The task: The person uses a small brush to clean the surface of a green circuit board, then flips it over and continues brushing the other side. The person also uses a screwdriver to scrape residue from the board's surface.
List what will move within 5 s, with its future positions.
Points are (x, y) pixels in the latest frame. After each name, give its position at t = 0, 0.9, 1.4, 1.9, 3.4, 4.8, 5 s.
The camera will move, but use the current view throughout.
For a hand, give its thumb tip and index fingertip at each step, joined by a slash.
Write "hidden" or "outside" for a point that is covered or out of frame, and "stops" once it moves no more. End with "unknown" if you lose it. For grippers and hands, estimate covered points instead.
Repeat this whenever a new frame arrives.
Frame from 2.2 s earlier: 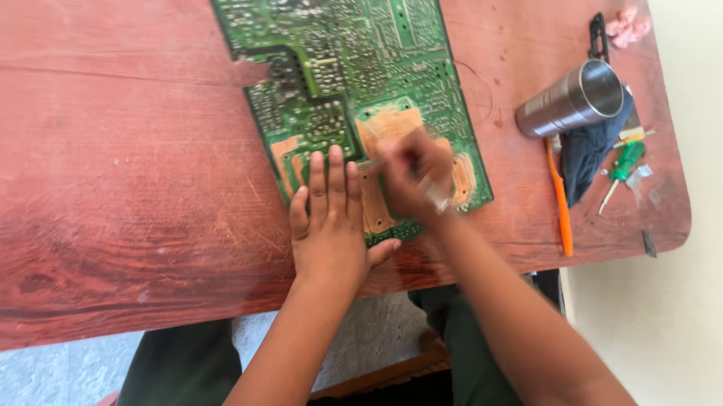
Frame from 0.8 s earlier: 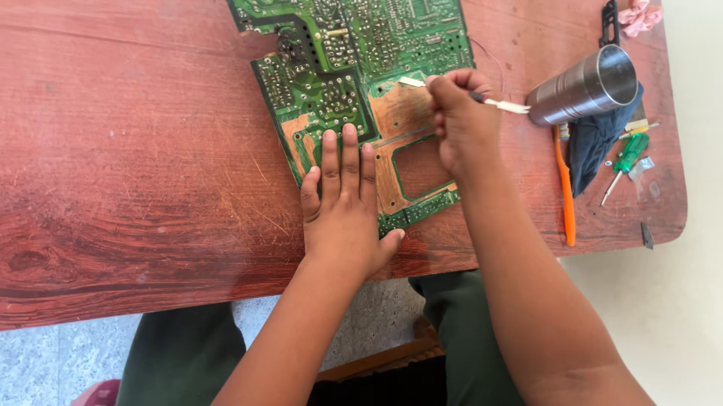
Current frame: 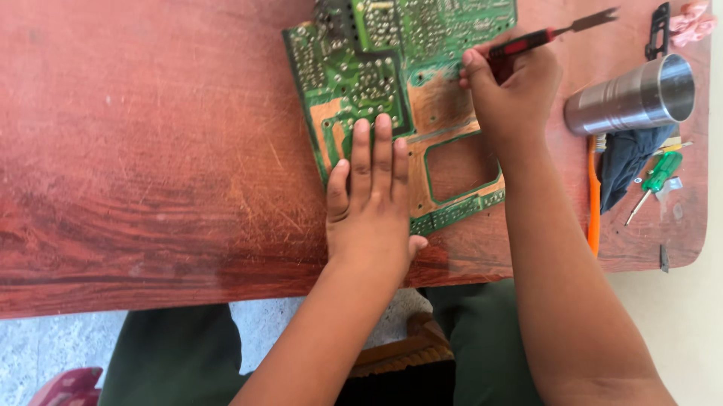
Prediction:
red and black scraper tool: (525, 43) (494, 70) (468, 70) (502, 26) (448, 56) (543, 63) (531, 49)
left hand: (414, 242)/(391, 142) (416, 241)/(392, 144) (411, 241)/(391, 148) (414, 240)/(393, 147) (415, 240)/(392, 147) (397, 242)/(389, 166) (397, 240)/(390, 165)
right hand: (463, 53)/(469, 55) (447, 66)/(459, 81) (457, 62)/(473, 82) (455, 57)/(474, 73) (441, 58)/(459, 79) (489, 73)/(483, 55) (476, 66)/(490, 49)

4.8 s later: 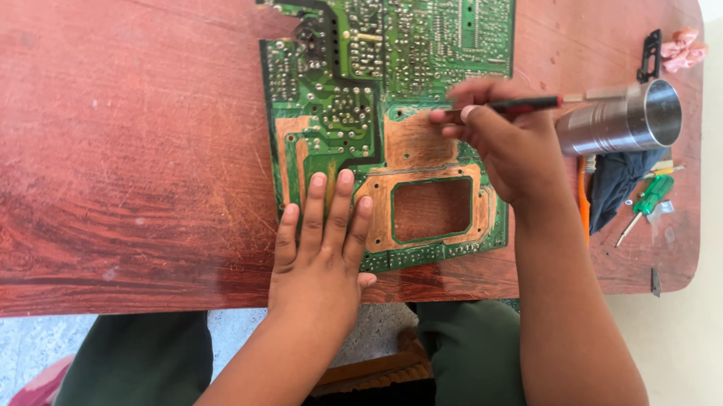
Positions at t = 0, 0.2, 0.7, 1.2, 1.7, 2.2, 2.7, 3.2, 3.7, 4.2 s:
red and black scraper tool: (520, 106) (508, 91) (492, 100) (490, 99) (489, 84) (496, 97) (483, 70) (462, 85) (490, 76) (482, 81)
left hand: (370, 275)/(365, 197) (371, 272)/(366, 196) (367, 269)/(367, 197) (365, 272)/(370, 197) (364, 270)/(369, 199) (358, 264)/(369, 197) (367, 268)/(366, 197) (360, 259)/(371, 198) (384, 261)/(377, 198) (383, 263)/(379, 198)
right hand: (466, 111)/(461, 93) (453, 104)/(468, 88) (436, 116)/(445, 109) (440, 120)/(449, 115) (440, 103)/(447, 102) (432, 111)/(446, 107) (430, 94)/(447, 99) (427, 97)/(441, 108) (435, 81)/(453, 98) (436, 81)/(455, 99)

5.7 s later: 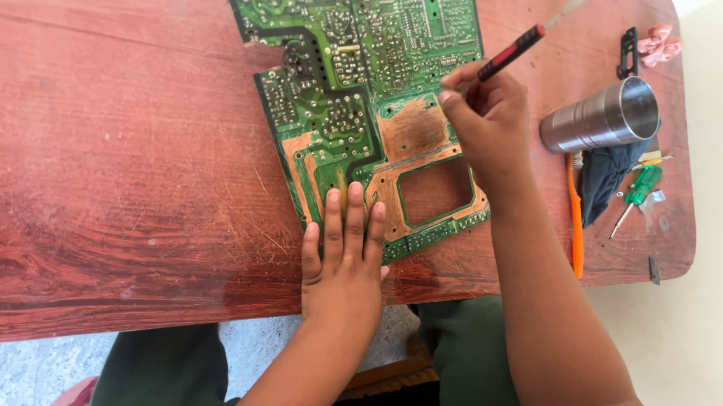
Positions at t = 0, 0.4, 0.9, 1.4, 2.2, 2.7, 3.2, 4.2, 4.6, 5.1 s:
green and brown circuit board: (373, 85) (374, 82) (385, 72) (382, 72) (378, 76) (381, 75) (377, 71) (366, 84) (372, 85) (367, 91)
red and black scraper tool: (511, 53) (503, 78) (513, 96) (493, 134) (478, 123) (468, 139) (474, 113) (486, 54) (493, 60) (488, 38)
left hand: (382, 267)/(375, 207) (384, 263)/(377, 201) (387, 256)/(381, 196) (388, 252)/(380, 192) (390, 247)/(381, 187) (390, 252)/(382, 192) (386, 253)/(382, 192) (378, 257)/(378, 195) (387, 258)/(379, 195) (364, 255)/(377, 194)
right hand: (444, 96)/(449, 90) (426, 98)/(455, 74) (441, 93)/(452, 91) (446, 104)/(437, 96) (430, 101)/(434, 97) (426, 113)/(429, 107) (417, 95)/(428, 97) (427, 95)/(429, 93) stops

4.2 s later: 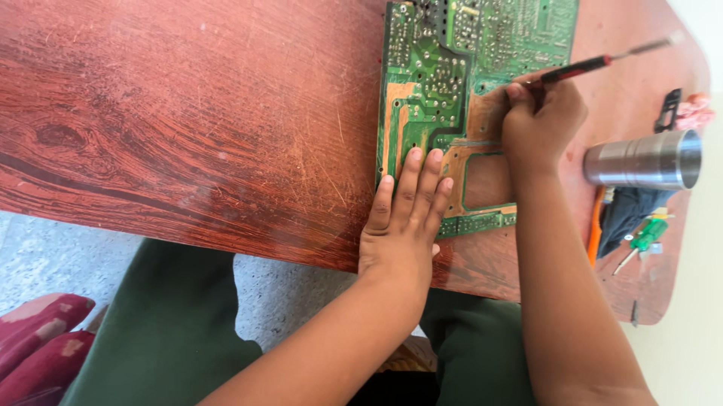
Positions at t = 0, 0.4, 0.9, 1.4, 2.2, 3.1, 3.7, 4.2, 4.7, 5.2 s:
green and brown circuit board: (477, 59) (481, 62) (477, 66) (474, 61) (480, 62) (485, 50) (507, 61) (499, 89) (530, 90) outside
red and black scraper tool: (576, 70) (581, 78) (583, 55) (577, 102) (562, 115) (577, 82) (599, 207) (561, 198) stops
orange toothbrush: (595, 231) (595, 231) (595, 231) (595, 231) (595, 231) (595, 231) (595, 231) (595, 231) (574, 267) (549, 292)
left hand: (427, 238)/(448, 176) (435, 242)/(448, 176) (414, 233)/(448, 175) (416, 235)/(449, 175) (431, 244)/(449, 179) (436, 243)/(452, 178) (445, 249)/(458, 186) (433, 243)/(396, 156) (450, 213)/(413, 182) outside
right hand: (515, 92)/(521, 89) (514, 97)/(518, 95) (516, 93)/(520, 92) (514, 101)/(526, 104) (507, 98)/(525, 110) (509, 88)/(520, 100) (590, 236)/(591, 230) (596, 255)/(604, 255) (572, 293)/(573, 284) (547, 326)/(546, 307)

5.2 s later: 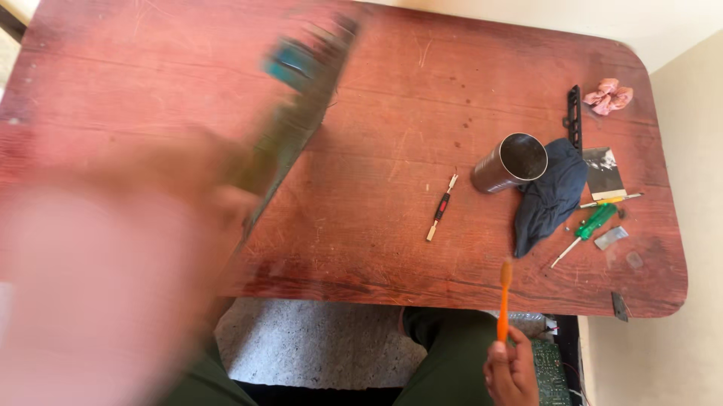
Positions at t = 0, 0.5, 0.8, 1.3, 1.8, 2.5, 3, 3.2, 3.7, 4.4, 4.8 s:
green and brown circuit board: (288, 130) (325, 222) (319, 223) (312, 216) (308, 215) (299, 212) (296, 216) (298, 214) (292, 225) (278, 226) (273, 221)
orange toothbrush: (504, 314) (453, 313) (383, 303) (372, 247) (415, 188) (397, 188) (393, 169) (367, 143) (359, 168) (345, 162) (336, 158)
left hand: (218, 221)/(208, 206) (363, 346)/(366, 327) (325, 326)/(305, 292) (313, 321)/(302, 294) (304, 321)/(302, 293) (303, 318)/(300, 290) (302, 322)/(301, 294) (302, 321)/(301, 293) (294, 305)/(286, 286) (318, 290)/(304, 258) (314, 289)/(306, 263)
right hand: (497, 350)/(505, 330) (472, 351)/(474, 325) (411, 329)/(399, 301) (404, 302)/(390, 295) (422, 235)/(413, 217) (420, 205)/(412, 191) (431, 177)/(415, 166) (410, 158)/(390, 142) (382, 178)/(374, 166) (368, 175)/(358, 163) (357, 173)/(352, 162)

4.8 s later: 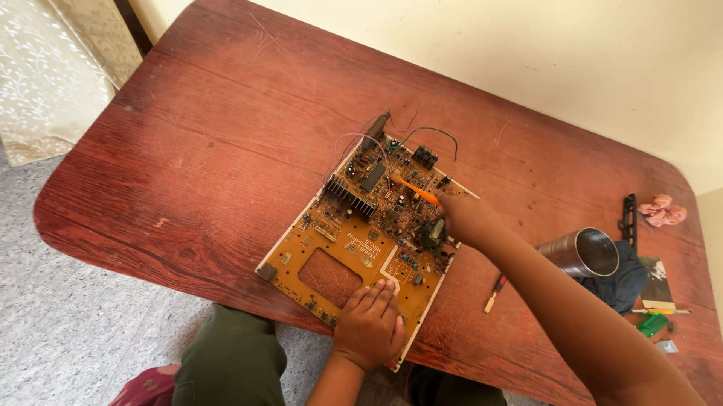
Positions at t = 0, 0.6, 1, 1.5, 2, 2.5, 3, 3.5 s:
green and brown circuit board: (367, 242) (367, 234) (369, 237) (366, 236) (375, 236) (373, 238) (375, 241) (386, 229)
orange toothbrush: (425, 195) (471, 238) (460, 255) (448, 261) (462, 263) (458, 237) (460, 243) (484, 240)
right hand: (448, 213)/(442, 202) (484, 261)/(484, 251) (465, 274)/(468, 260) (451, 287)/(456, 285) (462, 293)/(466, 296) (460, 260)/(462, 259) (464, 261)/(466, 262) (476, 283)/(499, 264)

